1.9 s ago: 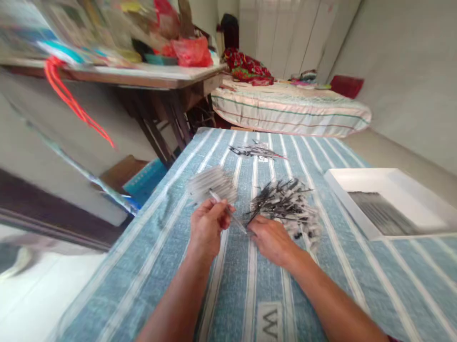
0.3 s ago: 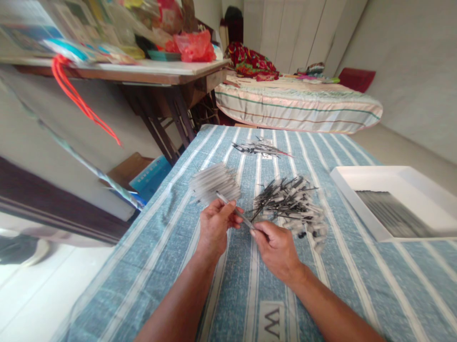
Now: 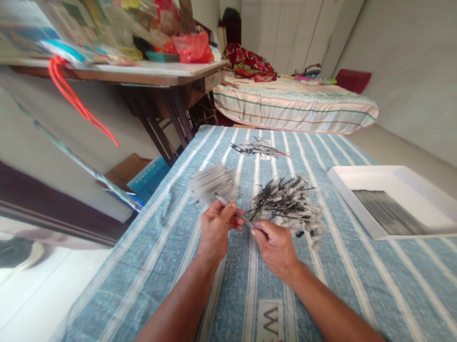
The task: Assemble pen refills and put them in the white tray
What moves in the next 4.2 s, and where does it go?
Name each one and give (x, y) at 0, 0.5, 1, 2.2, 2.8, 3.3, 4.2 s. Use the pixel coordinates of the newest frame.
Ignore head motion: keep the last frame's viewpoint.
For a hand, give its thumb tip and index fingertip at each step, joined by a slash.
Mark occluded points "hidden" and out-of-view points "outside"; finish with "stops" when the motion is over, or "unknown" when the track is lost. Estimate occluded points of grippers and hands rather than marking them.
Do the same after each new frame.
clear pen with black refill: (236, 212) (246, 207) (378, 189) hidden hidden hidden hidden
clear pen barrel: hidden hidden hidden (235, 210) (238, 213) (255, 225) (243, 225)
left hand: (239, 204)/(236, 207) (252, 205)/(251, 209) (251, 206)/(244, 204) (239, 211)/(238, 209) (238, 215)/(236, 218) (261, 222)/(261, 220) (243, 209)/(240, 205)
right hand: (255, 230)/(253, 237) (256, 226)/(257, 232) (391, 203)/(389, 205) (368, 205)/(370, 215) (321, 219)/(319, 226) (304, 218)/(303, 222) (300, 276)/(308, 291)

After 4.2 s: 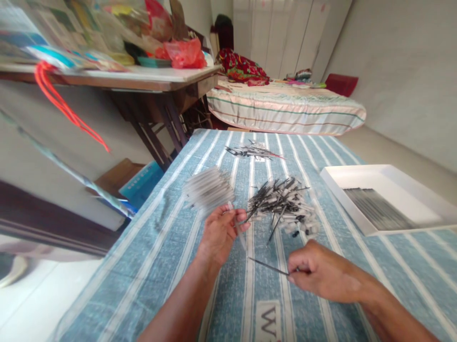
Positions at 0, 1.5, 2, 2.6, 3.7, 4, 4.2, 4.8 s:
clear pen barrel: (238, 228) (272, 235) (263, 232) (270, 233) (271, 241) (270, 242) (271, 244) (272, 246)
black pen refill: (270, 267) hidden hidden hidden (301, 233) (301, 234) (299, 237) (294, 240)
left hand: (237, 212)/(234, 208) (264, 247)/(269, 245) (265, 248)/(271, 245) (269, 240)/(279, 224) (273, 247)/(281, 228) (272, 249)/(282, 231) (272, 249)/(283, 249) (274, 251)/(274, 263)
right hand: (295, 276)/(303, 290) (302, 225)/(300, 235) (307, 228)/(304, 231) (295, 234)/(296, 233) (289, 238)/(285, 236) (287, 239)/(283, 243) (286, 243)/(283, 243) (285, 245)/(286, 249)

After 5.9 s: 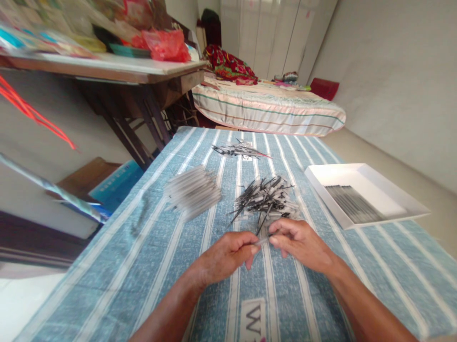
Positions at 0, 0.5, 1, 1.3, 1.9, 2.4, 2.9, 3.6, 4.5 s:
clear pen barrel: (258, 243) (260, 243) (261, 244) (260, 245) (260, 240) (254, 228) (244, 234) (239, 224) (241, 226)
left hand: (258, 248)/(256, 264) (259, 249)/(256, 266) (259, 249)/(256, 268) (259, 250)/(256, 267) (264, 247)/(264, 252) (260, 236)/(254, 244) (257, 229)/(253, 238) (245, 220)/(244, 222) (241, 218)/(238, 219)
right hand: (268, 238)/(272, 244) (270, 233)/(278, 248) (271, 234)/(279, 249) (269, 237)/(278, 249) (268, 234)/(279, 247) (298, 216)/(298, 221) (281, 224)/(276, 225) (300, 245)/(297, 249) (266, 263)/(267, 252)

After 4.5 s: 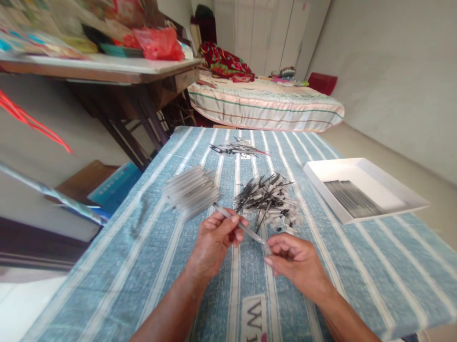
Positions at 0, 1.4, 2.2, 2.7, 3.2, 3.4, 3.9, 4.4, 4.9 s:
clear pen barrel: (240, 225) (241, 227) (337, 179) (354, 191) hidden hidden hidden hidden hidden
left hand: (239, 217)/(237, 218) (247, 221)/(244, 223) (254, 222)/(252, 220) (262, 230)/(261, 230) (259, 231)/(258, 233) (256, 231)/(254, 232) (247, 227)/(248, 233) (239, 224)/(241, 226) (222, 216)/(224, 214)
right hand: (266, 260)/(267, 250) (258, 248)/(264, 254) (346, 190)/(342, 192) (359, 195)/(358, 198) (337, 193)/(335, 201) (293, 212)/(294, 222) (270, 212)/(269, 216) (268, 213)/(266, 217) (274, 209)/(272, 213)

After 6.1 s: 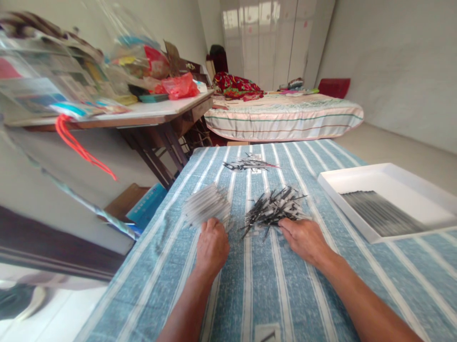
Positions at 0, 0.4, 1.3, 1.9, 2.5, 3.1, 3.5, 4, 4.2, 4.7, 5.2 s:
clear pen barrel: (227, 225) (242, 231) (252, 239) (248, 233) (263, 246) (266, 252) (266, 254) (266, 256) stops
left hand: (223, 234)/(225, 236) (238, 237)/(239, 241) (253, 246)/(261, 243) (249, 240)/(251, 218) (263, 253)/(272, 236) (268, 258)/(278, 244) (269, 261)/(280, 252) (268, 263)/(278, 262) stops
right hand: (284, 227)/(283, 230) (286, 223)/(286, 229) (280, 232)/(272, 231) (298, 249)/(298, 249) (281, 247)/(282, 243) (277, 254)/(279, 248) (276, 256)/(276, 253) (275, 257)/(272, 254) stops

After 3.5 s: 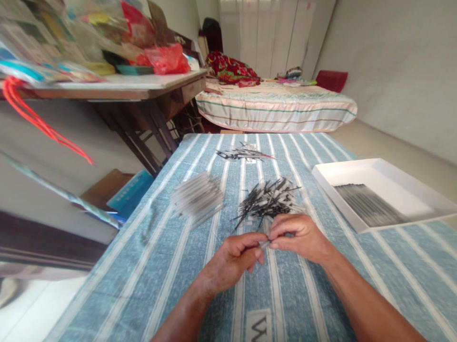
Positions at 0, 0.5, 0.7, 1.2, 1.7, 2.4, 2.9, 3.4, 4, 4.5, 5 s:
clear pen barrel: (259, 245) (260, 247) (259, 246) (259, 247) (258, 249) (257, 246) (257, 245) (257, 245) (255, 237) (256, 232) (251, 242)
left hand: (263, 252)/(273, 242) (262, 254)/(271, 253) (260, 254)/(269, 255) (261, 253)/(268, 249) (259, 252)/(269, 252) (258, 253)/(265, 250) (259, 253)/(266, 253) (259, 253)/(265, 250) (256, 244)/(261, 241) (256, 243)/(257, 244) (258, 245)/(255, 249)
right hand: (270, 247)/(270, 244) (269, 248)/(266, 245) (268, 248)/(267, 246) (268, 249)/(269, 247) (266, 249)/(266, 248) (264, 241)/(273, 250) (263, 243)/(270, 248) (262, 239)/(270, 248) (264, 228)/(275, 243) (260, 235)/(258, 226) (271, 227)/(270, 226)

